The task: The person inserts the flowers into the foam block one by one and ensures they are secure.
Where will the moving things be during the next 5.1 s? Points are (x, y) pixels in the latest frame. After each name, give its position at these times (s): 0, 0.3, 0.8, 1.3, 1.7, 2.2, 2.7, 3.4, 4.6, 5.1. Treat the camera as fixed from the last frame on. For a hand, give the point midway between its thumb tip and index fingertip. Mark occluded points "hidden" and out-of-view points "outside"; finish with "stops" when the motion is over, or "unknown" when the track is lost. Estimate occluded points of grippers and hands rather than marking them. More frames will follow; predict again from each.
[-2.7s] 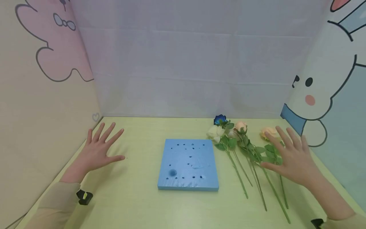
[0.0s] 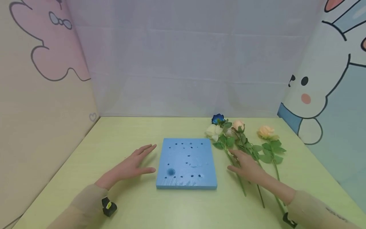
large cream-white rose: (225, 149) (225, 149) (225, 149) (225, 149) (225, 149) (225, 149) (224, 150) (222, 147) (204, 102) (189, 99)
left hand: (154, 157) (157, 157) (160, 159) (161, 161) stops
right hand: (227, 158) (228, 159) (227, 158) (226, 158) (226, 158) (227, 159) (227, 160) (226, 155) (203, 116) (188, 114)

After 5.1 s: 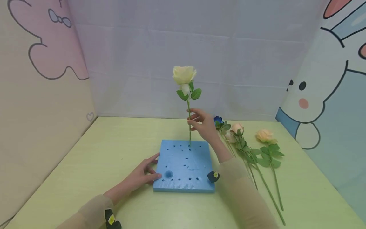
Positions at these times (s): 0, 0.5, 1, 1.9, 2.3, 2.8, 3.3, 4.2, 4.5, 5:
large cream-white rose: (188, 101) (177, 101) (170, 105) (166, 108) (166, 110) (166, 111) (166, 113) stops
right hand: (187, 116) (174, 117) (166, 119) (162, 123) (162, 125) (163, 128) (163, 130) (164, 132) stops

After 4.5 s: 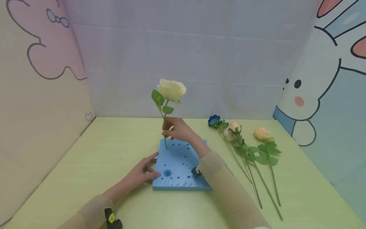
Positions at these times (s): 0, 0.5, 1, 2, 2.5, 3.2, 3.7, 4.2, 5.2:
right hand: (162, 132) (162, 132) (161, 133) (161, 135) (163, 133) (177, 130) (192, 131) (210, 132) (242, 151)

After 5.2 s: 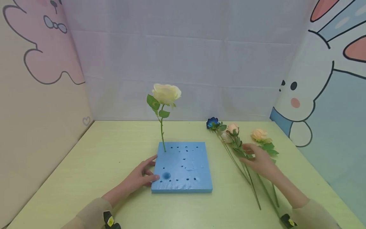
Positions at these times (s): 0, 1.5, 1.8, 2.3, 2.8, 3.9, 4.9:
peach rosebud with dark stem: (245, 162) (241, 161) (238, 156) (227, 149) (213, 135) (188, 112) (180, 108)
right hand: (240, 153) (239, 160) (236, 156) (228, 149) (215, 142) (189, 125) (179, 122)

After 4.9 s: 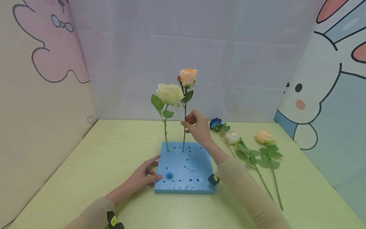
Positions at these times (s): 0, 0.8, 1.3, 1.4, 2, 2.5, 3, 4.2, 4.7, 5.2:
peach rosebud with dark stem: (185, 109) (184, 110) (183, 113) (183, 113) (183, 114) stops
right hand: (183, 122) (181, 124) (181, 127) (181, 128) (181, 130) (179, 132) (178, 132) stops

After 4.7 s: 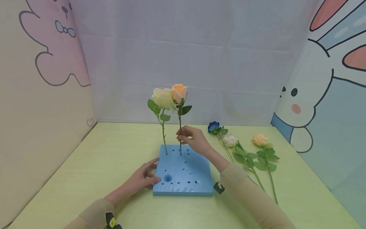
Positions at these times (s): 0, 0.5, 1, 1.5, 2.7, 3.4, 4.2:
right hand: (176, 137) (176, 137) (179, 137) (191, 139) (221, 145) (225, 149) (223, 153)

